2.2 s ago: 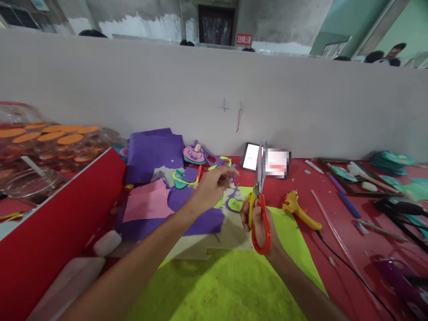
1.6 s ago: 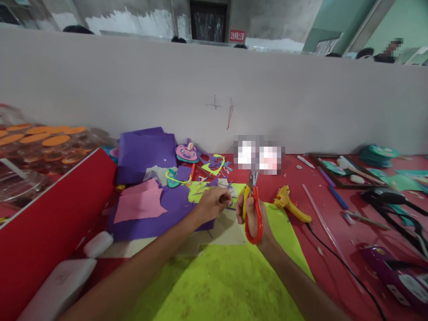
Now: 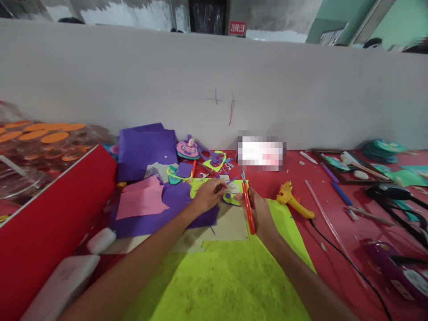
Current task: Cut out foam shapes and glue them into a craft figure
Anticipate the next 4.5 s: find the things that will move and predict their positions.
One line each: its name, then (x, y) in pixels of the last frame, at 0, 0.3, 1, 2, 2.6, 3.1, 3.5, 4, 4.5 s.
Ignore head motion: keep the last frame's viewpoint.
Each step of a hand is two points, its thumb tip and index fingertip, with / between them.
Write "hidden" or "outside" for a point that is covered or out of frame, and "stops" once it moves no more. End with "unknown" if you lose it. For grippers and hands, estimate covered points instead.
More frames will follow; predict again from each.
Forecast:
red and yellow handled scissors: (247, 200) (245, 200) (215, 211) (219, 208) (218, 209) (219, 207) (221, 205) (225, 198) (223, 200)
small purple foam piece: (216, 158) (216, 158) (216, 158) hidden hidden hidden hidden (201, 156) (205, 155)
left hand: (225, 190)/(227, 190) (227, 192)/(229, 191) (211, 168)/(215, 169) (213, 160)/(215, 162) (213, 161)/(215, 163) (212, 163)/(214, 164) (207, 156)/(210, 156) (200, 158)/(203, 155) (200, 157)/(209, 151)
right hand: (237, 193)/(242, 202) (235, 196)/(244, 204) (209, 229)/(224, 223) (214, 223)/(228, 218) (213, 223)/(227, 218) (214, 221)/(226, 216) (215, 219)/(226, 212) (221, 214)/(228, 207) (219, 216)/(228, 210)

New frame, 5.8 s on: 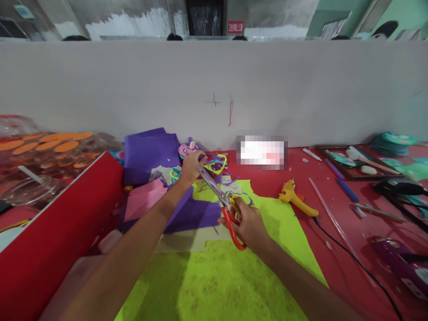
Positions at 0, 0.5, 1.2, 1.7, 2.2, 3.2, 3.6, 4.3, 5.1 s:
red and yellow handled scissors: (225, 201) (227, 198) (226, 200) (226, 200) (227, 200) (239, 197) stops
small purple foam piece: (204, 160) (204, 160) (203, 159) (204, 160) (203, 161) (208, 156) (220, 160) (227, 167) (223, 165)
right hand: (220, 215)/(229, 209) (221, 212)/(230, 208) (222, 213)/(230, 207) (222, 212)/(230, 207) (222, 213)/(230, 208) (234, 204)/(229, 209) (233, 209)/(228, 213) stops

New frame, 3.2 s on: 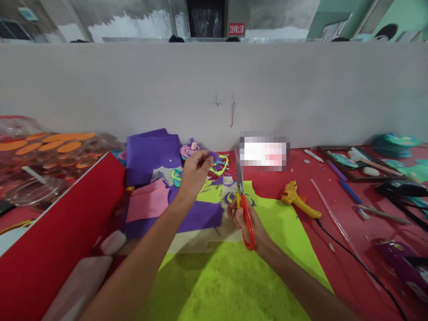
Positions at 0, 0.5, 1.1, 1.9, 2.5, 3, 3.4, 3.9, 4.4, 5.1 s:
small purple foam piece: (211, 157) (224, 161) (230, 167) (227, 166) (224, 164) (222, 163) (222, 162) (220, 159) (226, 164) (223, 163)
left hand: (212, 159)/(211, 161) (222, 162)/(218, 172) (230, 168)/(227, 178) (226, 167)/(223, 177) (225, 166)/(223, 175) (221, 164)/(219, 172) (223, 165)/(215, 175) (220, 163)/(216, 172) (225, 168)/(218, 178) (221, 165)/(219, 174)
right hand: (237, 205)/(232, 210) (236, 210)/(231, 214) (238, 212)/(232, 213) (237, 213)/(236, 216) (235, 211)/(238, 217) (231, 210)/(238, 216) (229, 211)/(237, 215) (229, 210)/(238, 215) (236, 212)/(234, 214) (236, 205)/(239, 217)

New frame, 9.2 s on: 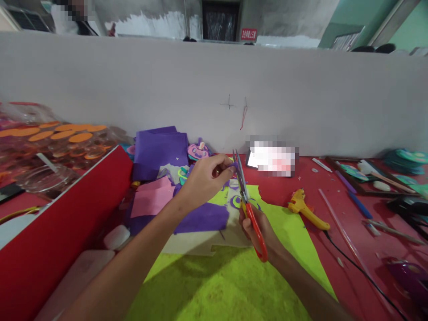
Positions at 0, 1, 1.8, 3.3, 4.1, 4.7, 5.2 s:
small purple foam piece: (235, 165) (234, 164) (232, 161) (234, 164) (232, 162) (231, 160) (229, 158)
left hand: (233, 168)/(232, 175) (231, 164)/(230, 171) (230, 163)/(229, 169) (233, 164)/(232, 172) (229, 164)/(229, 171) (228, 161)/(228, 168) (226, 159)/(226, 165)
right hand: (244, 217)/(243, 221) (242, 213)/(246, 222) (239, 216)/(244, 222) (242, 216)/(242, 223) (238, 210)/(246, 221) (239, 205)/(245, 218) (237, 209)/(245, 218)

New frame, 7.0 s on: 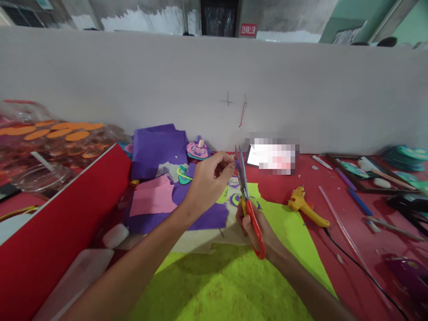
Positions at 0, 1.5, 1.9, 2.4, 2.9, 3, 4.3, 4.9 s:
small purple foam piece: (236, 164) (234, 162) (233, 161) (232, 161) (229, 156) (229, 156) (238, 164) (235, 163)
left hand: (234, 164)/(233, 172) (233, 163)/(232, 169) (232, 161)/(231, 168) (232, 161)/(231, 168) (229, 157)/(229, 164) (229, 156)/(229, 165) (235, 164)/(234, 172) (233, 164)/(233, 171)
right hand: (245, 204)/(242, 217) (239, 215)/(246, 221) (238, 214)/(247, 220) (238, 215)/(246, 219) (236, 214)/(246, 218) (236, 212)/(247, 218) (246, 216)/(241, 219) (244, 213)/(242, 221)

